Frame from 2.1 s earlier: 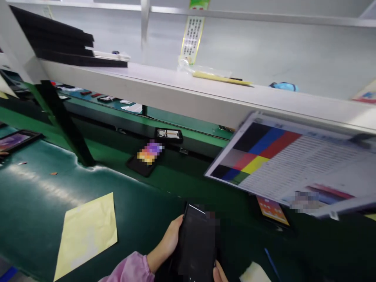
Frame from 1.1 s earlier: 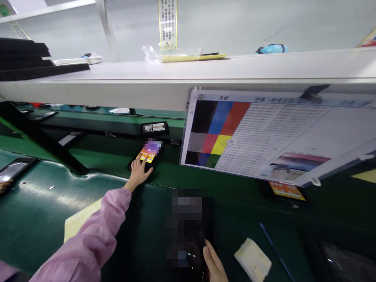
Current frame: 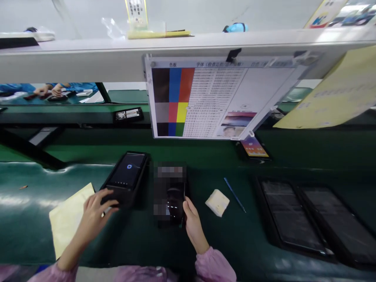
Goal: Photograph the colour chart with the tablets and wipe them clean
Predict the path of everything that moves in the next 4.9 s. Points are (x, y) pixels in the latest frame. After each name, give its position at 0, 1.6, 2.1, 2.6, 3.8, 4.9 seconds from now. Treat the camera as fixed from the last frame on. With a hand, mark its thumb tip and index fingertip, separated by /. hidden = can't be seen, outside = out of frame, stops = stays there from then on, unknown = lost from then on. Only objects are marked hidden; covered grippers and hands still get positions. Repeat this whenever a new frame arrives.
black tablet: (172, 196) (199, 165) (199, 165) (200, 165) (183, 199) (180, 211)
black tablet with purple-orange wallpaper: (128, 172) (124, 194) stops
black foam tray: (123, 186) (120, 211) stops
white wiping pad: (217, 203) (217, 203) (217, 203) (217, 203) (217, 203) (203, 179)
left hand: (114, 204)/(115, 201) (194, 204)/(168, 163) (197, 208)/(164, 164) (183, 210)/(168, 171) (164, 213)/(161, 196) (178, 225)/(163, 199)
right hand: (185, 199)/(180, 194) (249, 194)/(222, 177) (246, 196)/(216, 176) (251, 193)/(218, 178) (208, 209)/(198, 202) (203, 180)/(203, 173)

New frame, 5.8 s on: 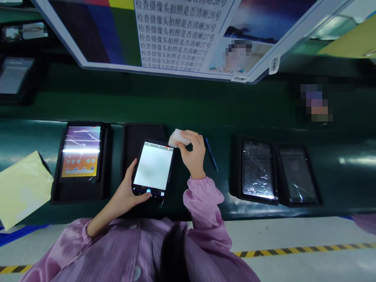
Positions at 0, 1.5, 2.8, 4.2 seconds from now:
black tablet: (153, 170) (137, 171) (131, 106) (158, 85)
black tablet with purple-orange wallpaper: (81, 153) (81, 153) (97, 151) (109, 150)
black foam tray: (137, 149) (137, 149) (133, 116) (159, 96)
black foam tray: (79, 177) (79, 177) (96, 171) (107, 170)
white wiping pad: (179, 139) (206, 169) stops
left hand: (150, 189)/(135, 160) (130, 167)/(137, 153) (70, 183)/(72, 165) (92, 183)/(90, 159)
right hand: (179, 139)/(179, 134) (203, 161)/(209, 152) (139, 133)/(154, 116) (129, 131)/(129, 120)

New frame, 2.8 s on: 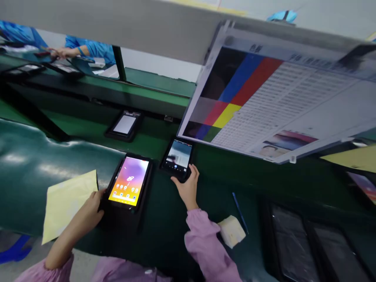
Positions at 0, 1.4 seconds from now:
black tablet: (179, 156) (201, 147)
black tablet with purple-orange wallpaper: (129, 182) (145, 185)
black foam tray: (176, 163) (200, 154)
black foam tray: (124, 202) (142, 205)
left hand: (101, 210)/(106, 191) (121, 215)/(124, 189)
right hand: (174, 175)/(189, 165) (172, 175)/(171, 165)

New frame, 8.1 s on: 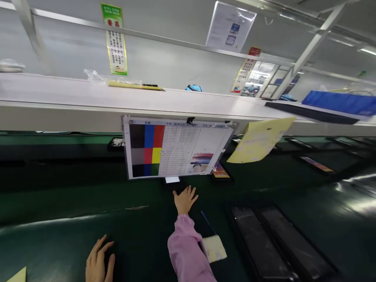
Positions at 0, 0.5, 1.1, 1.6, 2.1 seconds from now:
black tablet: (172, 179) (162, 180) (143, 218) (120, 252) (120, 251)
black foam tray: (173, 186) (162, 187) (144, 234) (119, 275) (117, 280)
right hand: (176, 189)/(186, 186) (171, 185)/(175, 181) (160, 247)/(162, 222) (133, 247)/(143, 216) (125, 269)/(140, 224)

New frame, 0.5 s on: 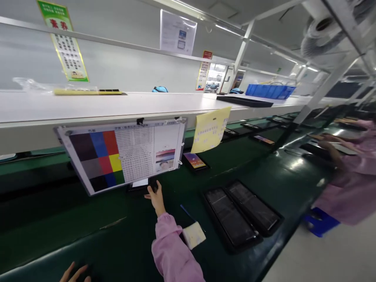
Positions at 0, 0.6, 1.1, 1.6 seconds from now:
black tablet: (140, 183) (120, 228) (98, 274) (98, 273)
black foam tray: (140, 190) (123, 243) outside outside
right hand: (149, 185)/(153, 181) (140, 251)/(142, 225) (111, 262)/(121, 225) outside/(118, 235)

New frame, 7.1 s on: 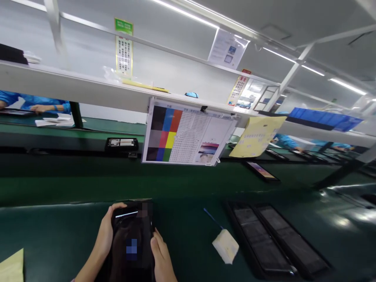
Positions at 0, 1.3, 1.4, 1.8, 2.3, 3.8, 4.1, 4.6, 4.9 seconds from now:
black tablet: (132, 243) (130, 245) (129, 246) (127, 248) (124, 265) (124, 257) (124, 260) (123, 257) (120, 262)
left hand: (113, 205)/(124, 207) (116, 203)/(123, 210) (116, 204)/(124, 211) (112, 206)/(128, 207) (104, 223)/(124, 222) (97, 239)/(121, 236) (97, 243)/(119, 239) (93, 235)/(115, 230) (91, 244)/(110, 243)
right hand: (155, 238)/(150, 228) (153, 236)/(147, 228) (152, 237)/(147, 229) (151, 238)/(146, 230) (152, 250)/(143, 248) (151, 254)/(145, 271) (151, 254)/(142, 268) (151, 254)/(140, 257) (149, 255)/(143, 274)

